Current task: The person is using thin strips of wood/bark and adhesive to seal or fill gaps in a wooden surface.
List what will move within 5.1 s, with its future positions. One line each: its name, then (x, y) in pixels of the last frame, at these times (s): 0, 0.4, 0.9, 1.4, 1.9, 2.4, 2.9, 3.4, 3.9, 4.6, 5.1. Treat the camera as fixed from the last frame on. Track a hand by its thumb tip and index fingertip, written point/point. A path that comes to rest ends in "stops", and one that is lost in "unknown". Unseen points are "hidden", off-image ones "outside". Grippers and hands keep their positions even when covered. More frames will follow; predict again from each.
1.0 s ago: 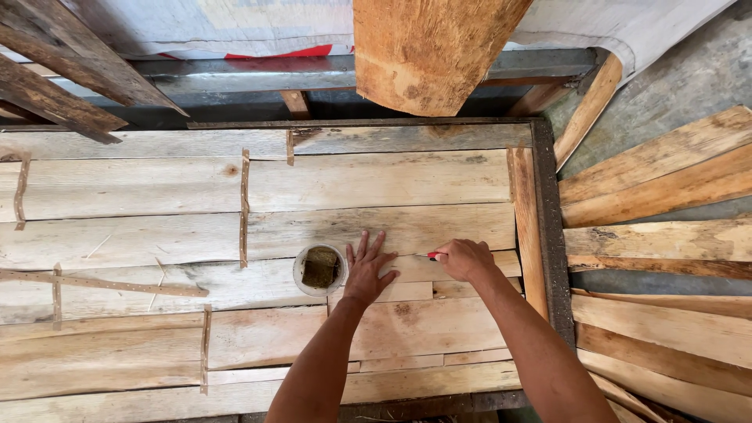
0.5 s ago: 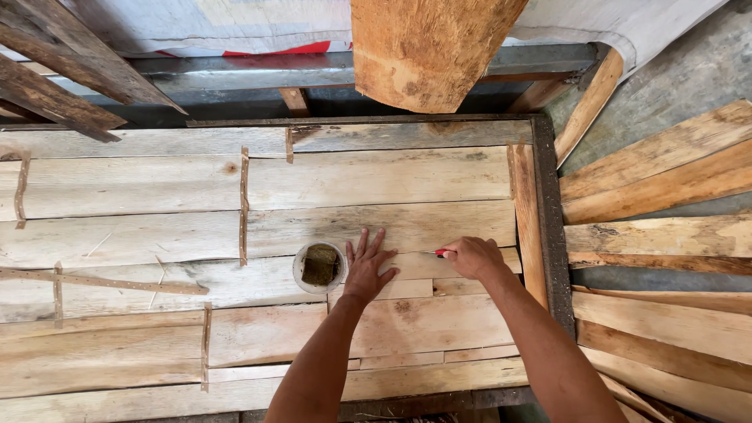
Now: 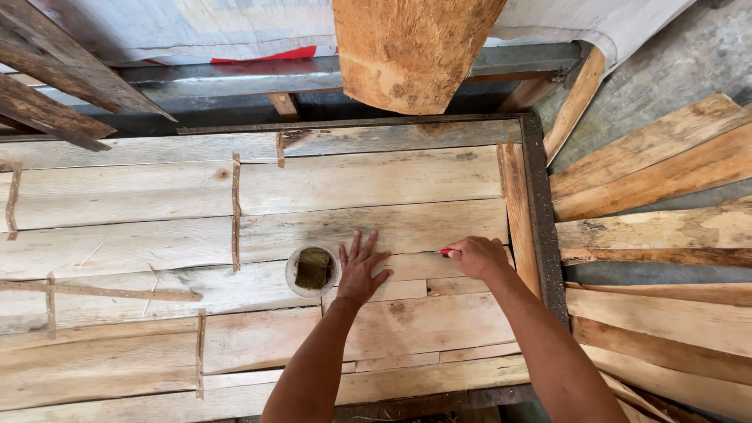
red utility knife: (449, 253) (467, 260) (450, 256) (449, 253) (455, 251) (488, 252) (471, 255) (460, 253) (483, 251) (439, 290) (458, 286)
right hand: (453, 253)/(450, 252) (470, 266)/(466, 262) (455, 259)/(453, 251) (453, 256)/(452, 250) (461, 252)/(460, 249) (496, 254)/(490, 252) (477, 256)/(472, 250) (466, 255)/(462, 250) (490, 252)/(487, 249) (450, 285)/(443, 285) (410, 252)/(413, 251)

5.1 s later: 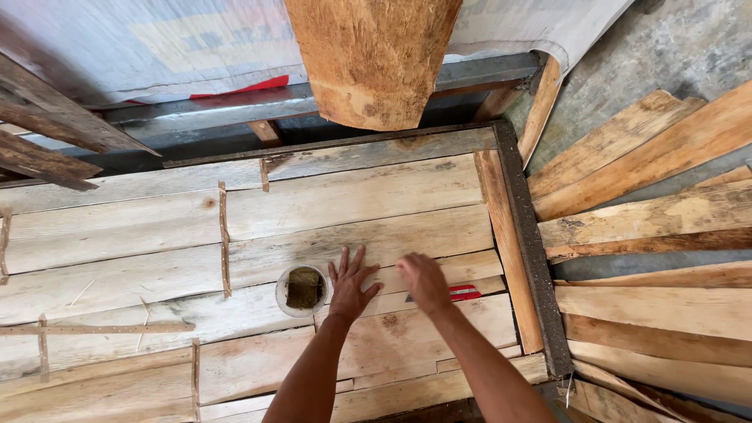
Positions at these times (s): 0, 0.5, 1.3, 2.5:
left hand: (383, 287)/(379, 267) (382, 288)/(378, 270) (354, 301)/(352, 289) (171, 335)/(166, 321)
right hand: (398, 265)/(401, 264) (400, 301)/(396, 287) (383, 295)/(392, 295) (322, 303)/(337, 290)

